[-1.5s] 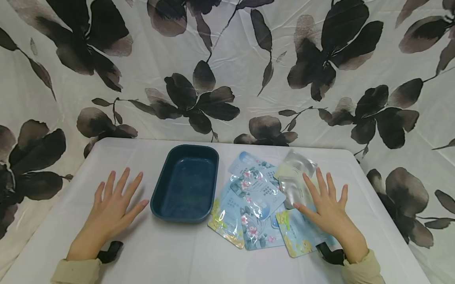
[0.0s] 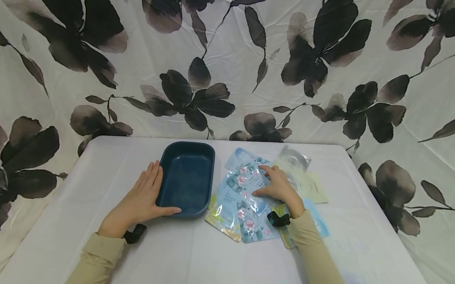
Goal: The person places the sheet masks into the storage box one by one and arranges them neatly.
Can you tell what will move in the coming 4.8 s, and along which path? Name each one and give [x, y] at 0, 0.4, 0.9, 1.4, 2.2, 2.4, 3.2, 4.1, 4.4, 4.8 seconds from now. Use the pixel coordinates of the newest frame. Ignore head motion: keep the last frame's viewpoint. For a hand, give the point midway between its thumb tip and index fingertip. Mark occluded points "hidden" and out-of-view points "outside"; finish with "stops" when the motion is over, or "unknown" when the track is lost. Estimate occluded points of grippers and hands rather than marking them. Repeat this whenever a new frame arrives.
blue floral sheet mask packet: [252, 188] [252, 187] [252, 187] [252, 187] [255, 181] [254, 179] [250, 163] [216, 155] [204, 159] [193, 170]
right hand: [249, 179] [248, 179] [247, 184] [249, 183] [250, 173] [252, 169] [254, 157] [219, 150] [207, 153] [195, 161]

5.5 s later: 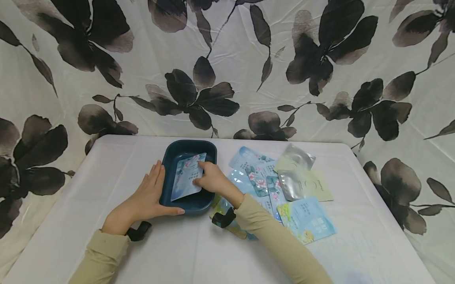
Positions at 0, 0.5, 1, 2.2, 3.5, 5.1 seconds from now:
right hand: [189, 170] [182, 174] [183, 170] [234, 147] [297, 159] [294, 175]

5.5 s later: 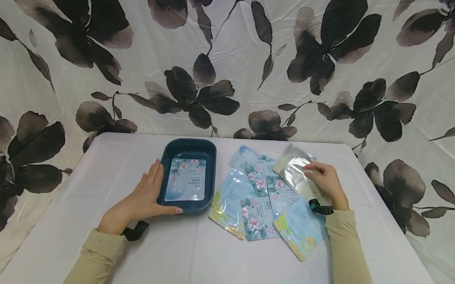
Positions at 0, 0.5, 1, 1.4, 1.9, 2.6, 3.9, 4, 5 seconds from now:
pale green and silver sheet mask packet: [304, 178] [306, 172] [304, 163] [296, 157] [284, 151] [264, 139] [208, 147] [202, 151] [185, 174]
right hand: [298, 169] [304, 161] [304, 155] [298, 152] [288, 150] [270, 139] [215, 142] [209, 145] [194, 166]

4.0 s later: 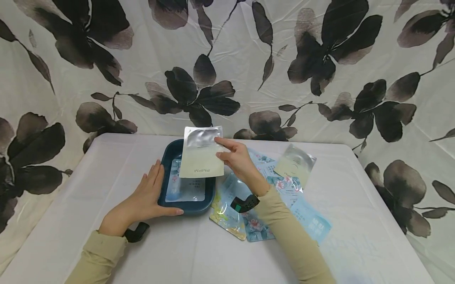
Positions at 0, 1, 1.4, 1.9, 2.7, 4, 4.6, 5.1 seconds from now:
pale green and silver sheet mask packet: [202, 152] [186, 175] stops
right hand: [210, 146] [194, 167] [191, 169] [186, 167] [201, 150] [278, 138] [293, 150] [283, 156]

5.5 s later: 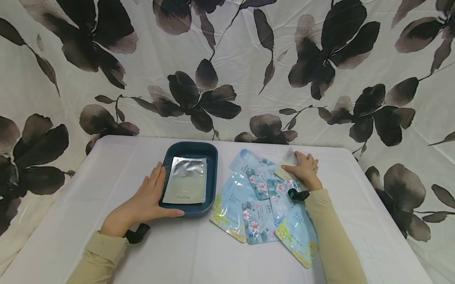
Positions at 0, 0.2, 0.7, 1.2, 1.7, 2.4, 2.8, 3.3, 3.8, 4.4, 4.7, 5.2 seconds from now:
pale green and silver sheet mask packet: [294, 169] [294, 169] [295, 169] [294, 169] [295, 167] [297, 165] [301, 162] [305, 158] [312, 153] [290, 153] [274, 156] [259, 157]
right hand: [282, 159] [283, 159] [288, 160] [295, 163] [297, 162] [297, 164] [304, 160] [310, 155] [316, 152] [295, 150] [281, 152] [265, 153]

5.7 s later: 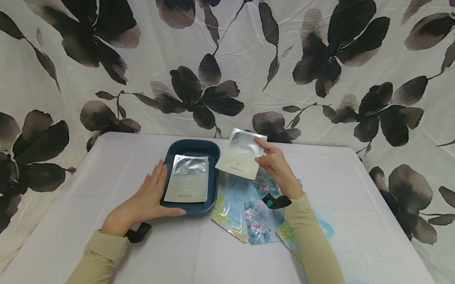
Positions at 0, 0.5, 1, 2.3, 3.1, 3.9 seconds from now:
pale green and silver sheet mask packet: [242, 154] [219, 155] [198, 166] [186, 176] stops
right hand: [249, 148] [226, 146] [203, 154] [191, 163] [191, 159] [195, 153]

